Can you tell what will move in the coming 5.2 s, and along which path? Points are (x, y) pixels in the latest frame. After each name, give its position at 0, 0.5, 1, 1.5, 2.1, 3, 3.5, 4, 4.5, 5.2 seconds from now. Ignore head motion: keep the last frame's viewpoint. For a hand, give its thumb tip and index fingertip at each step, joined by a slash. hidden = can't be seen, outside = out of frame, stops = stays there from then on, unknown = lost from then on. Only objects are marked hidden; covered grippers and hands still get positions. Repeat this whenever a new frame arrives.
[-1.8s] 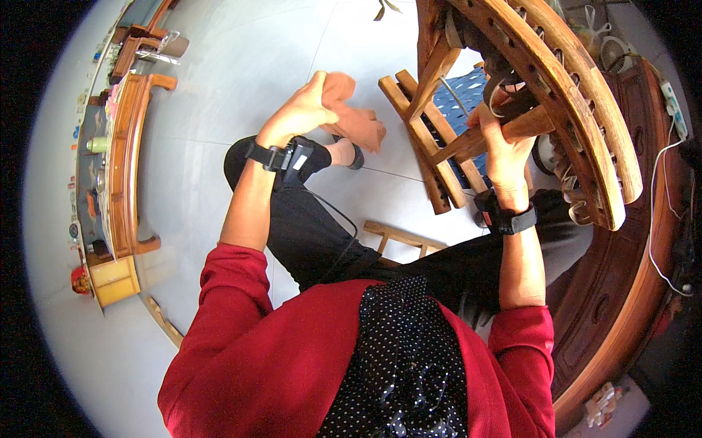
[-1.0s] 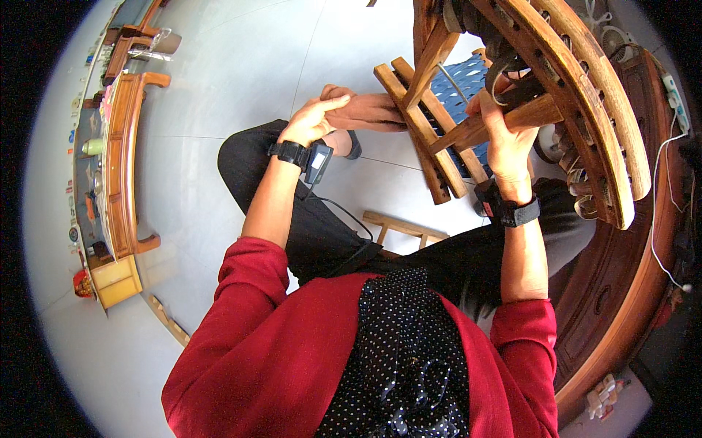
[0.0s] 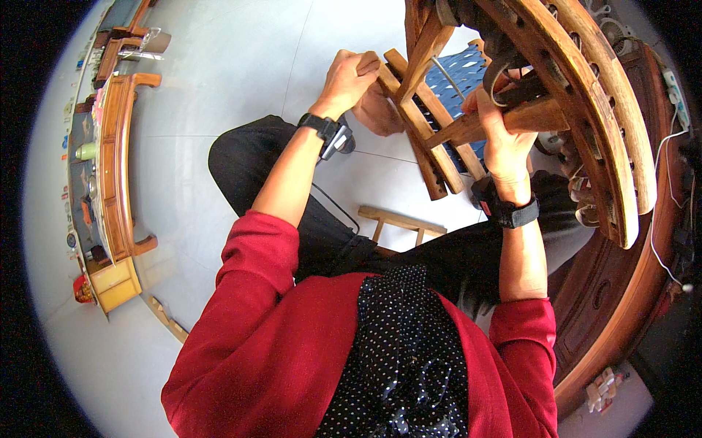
brown cleaning cloth: (375, 104) (375, 80) (381, 83) (378, 101) (384, 86) (373, 99) (384, 108) (384, 93) (383, 107) (380, 107)
left hand: (372, 69)/(369, 60) (375, 71)/(375, 65) (382, 85)/(395, 80) (371, 82)/(390, 76) (386, 82)/(396, 77) (369, 67)/(377, 60) (375, 77)/(380, 67) (375, 97)/(388, 83) (385, 87)/(393, 73) (384, 77)/(386, 79)
right hand: (480, 88)/(487, 90) (473, 100)/(480, 82) (485, 86)/(485, 100) (475, 91)/(481, 99) (465, 111)/(471, 94) (463, 106)/(469, 92) (473, 94)/(476, 99) (472, 94)/(473, 103) (466, 102)/(470, 104) (461, 106)/(465, 92)

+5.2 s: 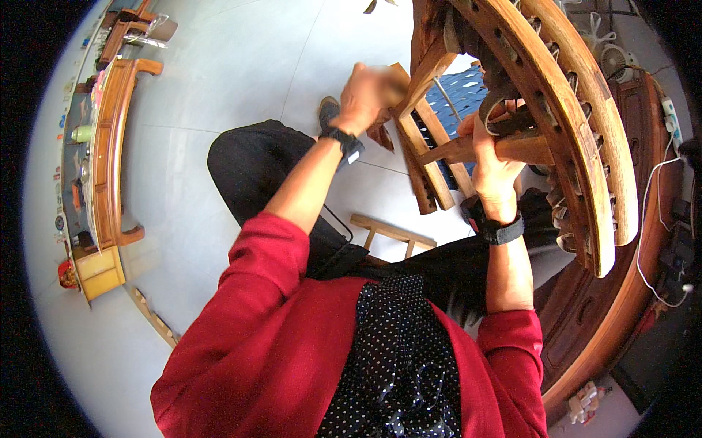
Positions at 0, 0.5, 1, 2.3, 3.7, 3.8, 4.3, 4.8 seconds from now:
brown cleaning cloth: (382, 118) (382, 101) (385, 113) (366, 116) (397, 150) (390, 168) (392, 144) (392, 156)
left hand: (389, 88)/(390, 91) (384, 103)/(401, 92) (391, 102)/(400, 93) (386, 128)/(390, 122) (393, 148)/(398, 125) (395, 136)/(405, 112) stops
right hand: (465, 125)/(471, 111) (476, 115)/(480, 119) (469, 122)/(477, 110) (485, 110)/(479, 123) (477, 112)/(471, 119) stops

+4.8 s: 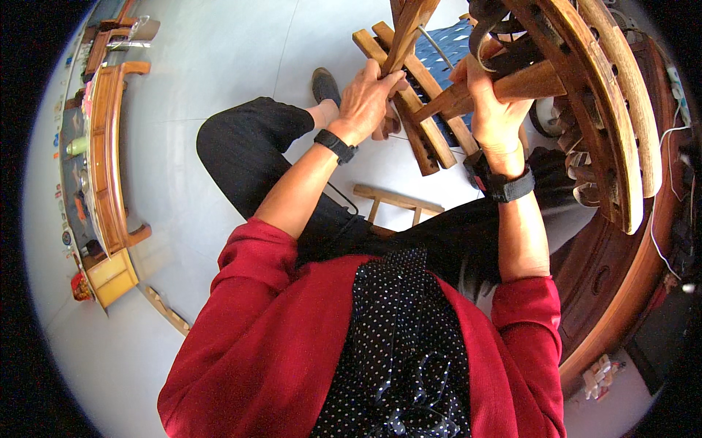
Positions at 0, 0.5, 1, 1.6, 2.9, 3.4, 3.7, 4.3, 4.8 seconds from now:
brown cleaning cloth: (387, 118) (394, 136) (404, 115) (388, 135) (399, 116) (391, 123) (397, 108) (425, 167) (427, 152)
left hand: (385, 95)/(400, 73) (392, 94)/(399, 75) (404, 107)/(422, 95) (387, 108)/(398, 97) (397, 106)/(412, 81) (389, 96)/(402, 76) (404, 123)/(416, 100) (420, 135)/(436, 110) (420, 141)/(431, 113)
right hand: (469, 58)/(467, 64) (473, 56)/(465, 69) (469, 54)/(464, 66) (466, 47)/(462, 59) (466, 51)/(467, 56) (462, 53)/(467, 56) (457, 53)/(471, 30) (456, 56)/(466, 43) (453, 49)/(458, 43)

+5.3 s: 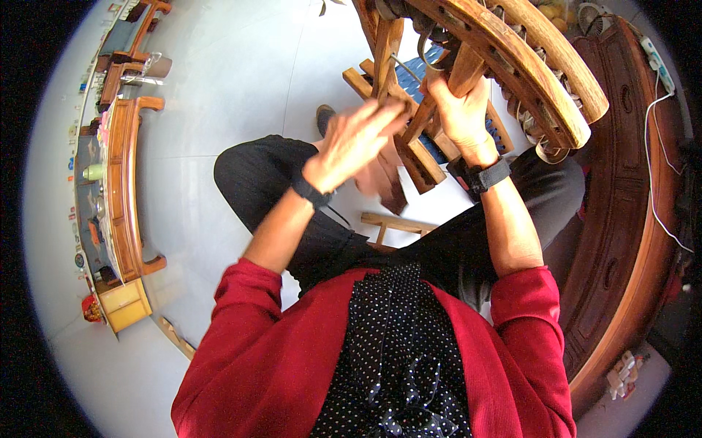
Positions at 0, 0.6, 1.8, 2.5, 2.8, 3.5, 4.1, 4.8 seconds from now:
brown cleaning cloth: (383, 164) (382, 136) (400, 95) (400, 101) (399, 96) (401, 98) (400, 108) (393, 95)
left hand: (379, 134)/(394, 109) (383, 121)/(392, 104) (388, 83)/(401, 49) (393, 92)/(403, 59) (390, 77)/(405, 43) (385, 97)/(408, 77) (370, 109)/(391, 83) (384, 70)/(410, 39)

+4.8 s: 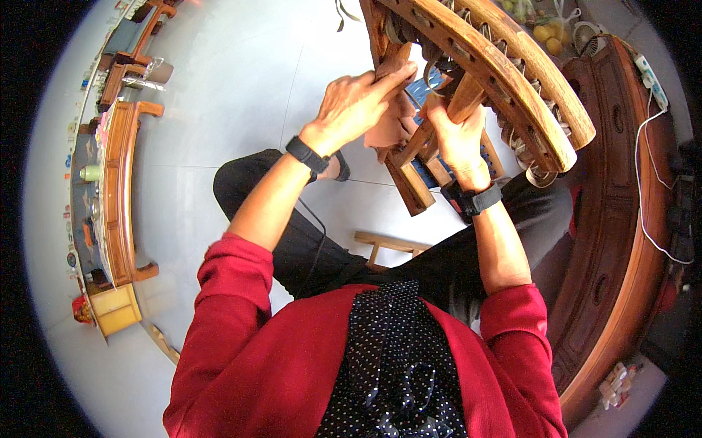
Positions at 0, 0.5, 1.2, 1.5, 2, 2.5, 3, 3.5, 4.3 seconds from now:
brown cleaning cloth: (389, 120) (391, 123) (401, 127) (380, 152) (351, 171) (389, 133) (392, 145) (376, 197) (386, 153)
wooden folding stool with brown straps: (464, 85) (461, 87) (468, 85) (468, 85) (467, 82) (467, 92) (464, 91) (496, 82) (483, 117)
wooden folding stool with blue straps: (420, 109) (420, 109) (420, 109) (420, 109) (420, 109) (420, 109) (420, 109) (420, 109) (400, 133)
left hand: (382, 94)/(409, 65) (390, 98)/(407, 71) (375, 140)/(392, 116) (359, 158)/(370, 145) (344, 158)/(348, 137) (383, 157)/(401, 133) (385, 162)/(398, 133) (387, 203)/(380, 171) (403, 170)/(390, 138)
right hand: (428, 97)/(433, 89) (423, 104)/(429, 95) (435, 96)/(439, 92) (433, 95)/(440, 89) (437, 90)/(441, 94) (434, 98)/(441, 95) (434, 99)/(441, 101) (457, 68)/(469, 69) (407, 87)/(454, 55)

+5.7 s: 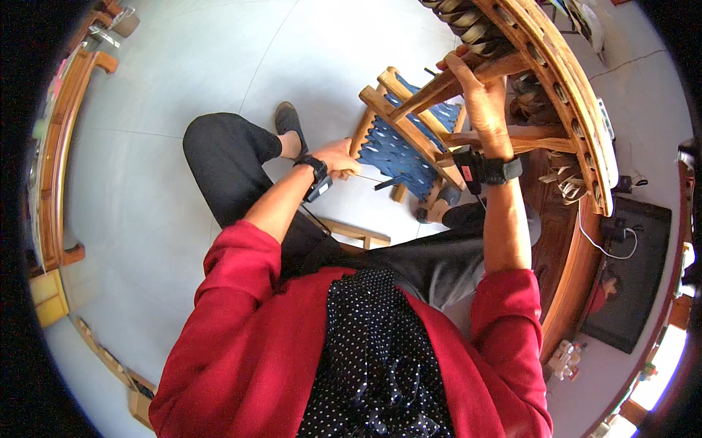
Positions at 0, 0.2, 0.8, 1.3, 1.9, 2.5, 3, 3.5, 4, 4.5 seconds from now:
brown cleaning cloth: (338, 171) (332, 166) (333, 121) (376, 113) (390, 107) (338, 100) (365, 80) (344, 78) (346, 96) (401, 55)
wooden folding stool with brown straps: (505, 99) (504, 97) (504, 103) (504, 111) (508, 121) (507, 119) (504, 116) stops
left hand: (354, 171)/(356, 158) (347, 166)/(358, 155) (331, 121)/(330, 93) (384, 93)/(384, 84) (384, 110)/(399, 98) (382, 106)/(400, 87) (412, 97)/(428, 87) (403, 91)/(414, 75) (411, 77)/(417, 68) (403, 68)/(405, 63)
right hand: (450, 57)/(450, 57) (446, 57)/(445, 57) (445, 58)/(446, 58) (441, 56)/(447, 57) (448, 58)/(454, 61) (451, 62)/(452, 67) (447, 73)/(449, 73) (447, 75)/(449, 76) (445, 78)/(449, 78) (445, 72)/(446, 75)

